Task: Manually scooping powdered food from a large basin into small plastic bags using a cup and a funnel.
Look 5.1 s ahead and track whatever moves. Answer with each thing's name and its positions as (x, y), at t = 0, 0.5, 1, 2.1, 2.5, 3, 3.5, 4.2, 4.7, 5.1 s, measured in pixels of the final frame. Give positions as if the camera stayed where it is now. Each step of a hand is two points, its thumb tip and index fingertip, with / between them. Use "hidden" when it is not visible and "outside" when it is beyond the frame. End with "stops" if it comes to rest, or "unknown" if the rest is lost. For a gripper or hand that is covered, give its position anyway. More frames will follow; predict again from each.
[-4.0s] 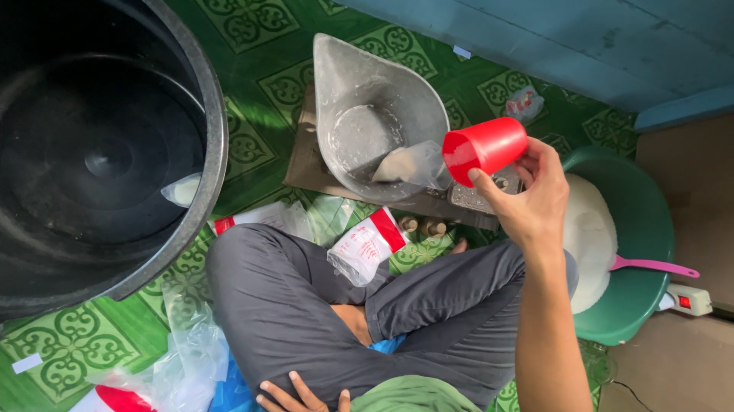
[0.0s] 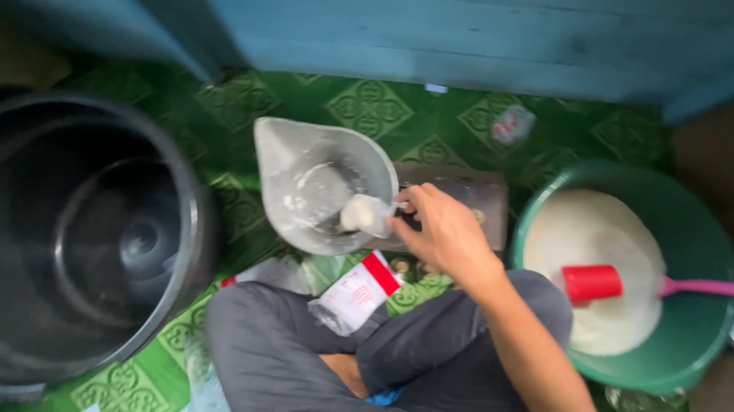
small clear plastic bag of powder: (369, 214) (353, 222) (331, 228) (352, 280) (351, 275) (338, 236) (336, 223) (346, 219) (358, 217) (356, 221)
right hand: (395, 225)/(405, 203) (374, 209)/(382, 213) (333, 226)/(343, 231) (347, 246)/(364, 264) (347, 249)/(365, 268) (331, 235)/(343, 250) (327, 217)/(339, 225) (346, 209)/(360, 217) (370, 211)/(380, 221) (371, 222)/(377, 209)

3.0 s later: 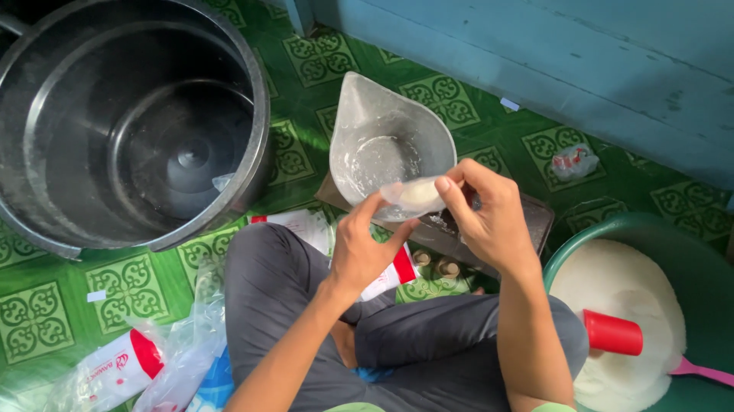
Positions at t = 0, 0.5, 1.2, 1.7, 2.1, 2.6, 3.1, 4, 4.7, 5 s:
left hand: (419, 222)/(399, 188) (396, 181)/(393, 173) (392, 186)/(395, 184) (413, 193)/(411, 186) (440, 212)/(434, 179) (423, 206)/(417, 204) (427, 208)/(420, 197) (426, 208)/(423, 204) (413, 323)/(409, 288) (410, 402)/(426, 380)
right hand: (440, 178)/(441, 198) (433, 164)/(437, 177) (438, 170)/(446, 182) (456, 181)/(461, 193) (452, 192)/(461, 182) (440, 182)/(439, 179) (444, 177)/(450, 170) (444, 184)/(446, 173) (447, 181)/(450, 168) (467, 196)/(478, 176)

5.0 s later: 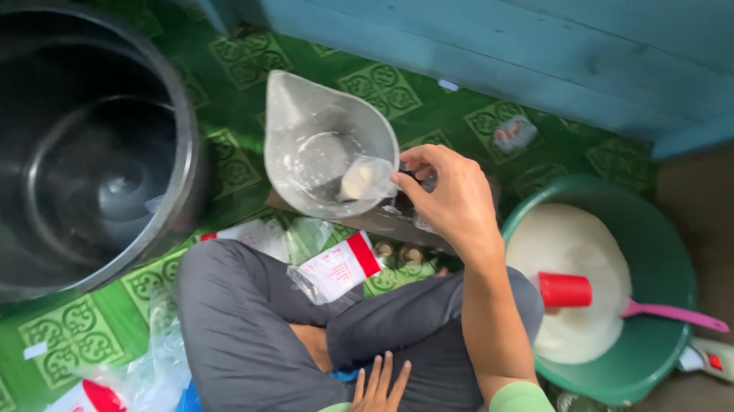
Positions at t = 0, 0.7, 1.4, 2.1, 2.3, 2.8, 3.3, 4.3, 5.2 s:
red plastic cup: (564, 291) (593, 297) (602, 304) (601, 318) (603, 321) (604, 320) (628, 316) (506, 187) (377, 150)
left hand: (394, 391)/(406, 366) outside/(395, 364) outside/(393, 363) outside/(390, 361) outside/(390, 360) outside/(390, 359) outside/(398, 356) outside/(414, 360) (401, 398)/(415, 362)
right hand: (401, 184)/(409, 163) (593, 304)/(625, 299) (582, 310)/(632, 306) (594, 329)/(628, 326) (603, 331)/(627, 330) (613, 333)/(626, 324) (637, 322)/(656, 322) (517, 201)/(545, 175) (372, 178)/(409, 128)

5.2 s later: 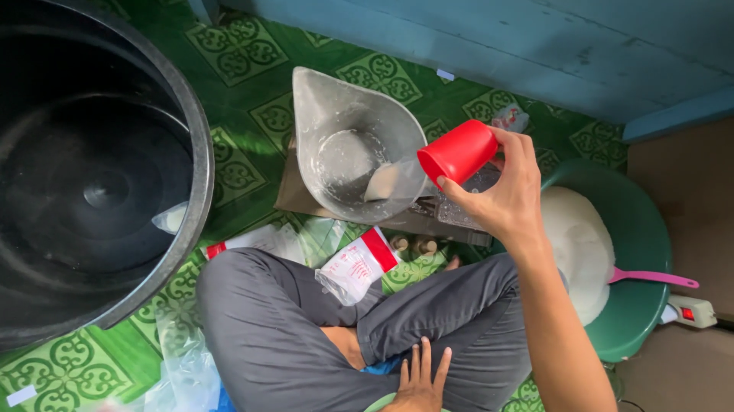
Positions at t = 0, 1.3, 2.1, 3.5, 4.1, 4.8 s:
red plastic cup: (458, 154) (446, 151) (441, 148) (437, 147) (437, 147) (444, 147)
left hand: (436, 388)/(446, 352) (437, 393)/(448, 350) (450, 403)/(446, 348) (436, 390)/(449, 350) stops
right hand: (446, 182)/(487, 131) (432, 179)/(474, 129) (427, 179)/(465, 127) (425, 177)/(463, 123) (425, 178)/(463, 122) (433, 181)/(469, 128)

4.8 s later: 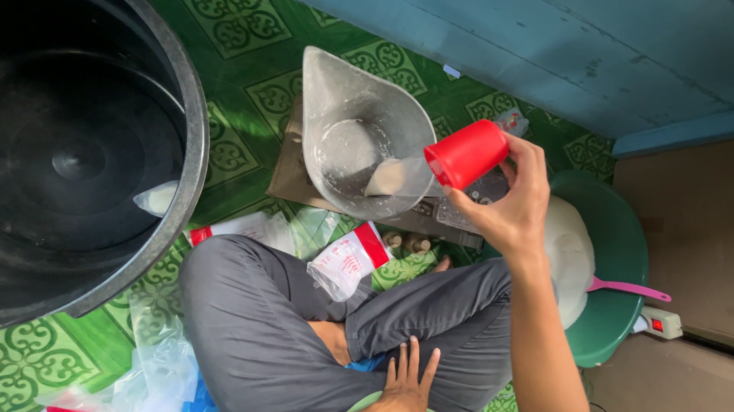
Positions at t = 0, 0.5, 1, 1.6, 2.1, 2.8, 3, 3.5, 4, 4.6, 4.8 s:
red plastic cup: (467, 154) (454, 158) (461, 158) (461, 156) (463, 153) (461, 155) (458, 155) (457, 155) (457, 154) (473, 156) (501, 167)
right hand: (451, 188)/(497, 137) (438, 189)/(485, 139) (449, 191)/(492, 141) (444, 187)/(491, 137) (449, 189)/(494, 139) (448, 190)/(491, 139) (446, 190)/(489, 140) (442, 189)/(488, 140) (441, 189)/(486, 137) (473, 186)/(499, 145) (508, 196)/(527, 156)

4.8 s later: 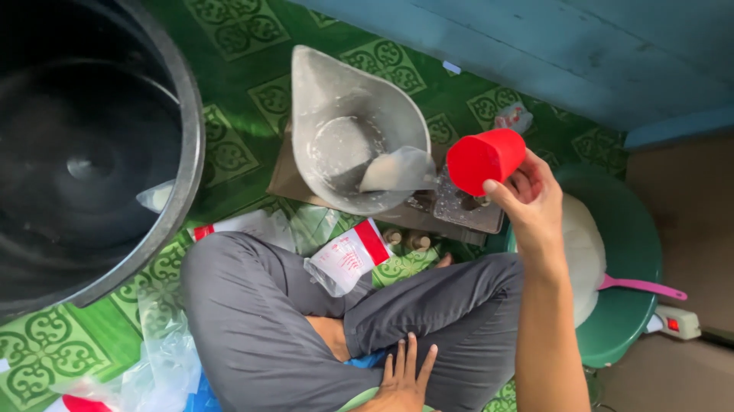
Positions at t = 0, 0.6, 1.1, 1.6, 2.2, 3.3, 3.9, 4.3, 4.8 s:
red plastic cup: (486, 160) (680, 277) (633, 299) (628, 302) (636, 316) (667, 315) (685, 244) (543, 202) (477, 184)
left hand: (428, 395)/(432, 349) outside/(432, 352) outside/(429, 352) outside/(431, 357) outside/(426, 358) (296, 351)/(298, 328) (278, 368)/(271, 401) (278, 375)/(280, 407) (278, 369)/(278, 405)
right hand: (493, 189)/(514, 148) (645, 282)/(706, 281) (626, 305)/(655, 298) (609, 304)/(658, 310) (617, 317)/(655, 325) (675, 326)/(684, 325) (707, 264)/(715, 247) (555, 219)/(575, 194) (467, 210)/(511, 172)

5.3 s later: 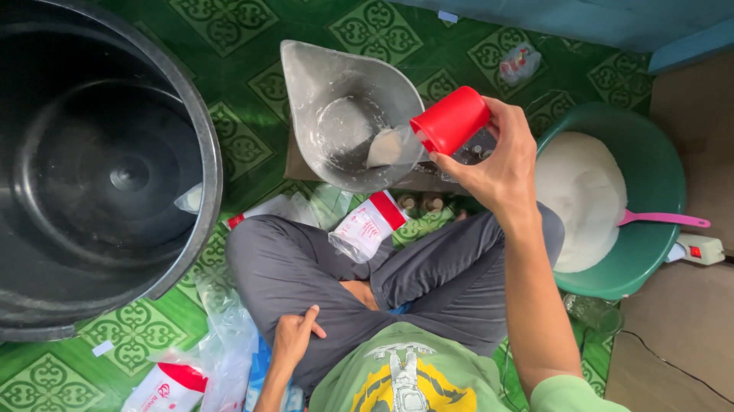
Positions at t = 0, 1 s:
red plastic cup: (451, 121) (433, 122)
right hand: (437, 154)/(480, 102) (424, 157)/(462, 98)

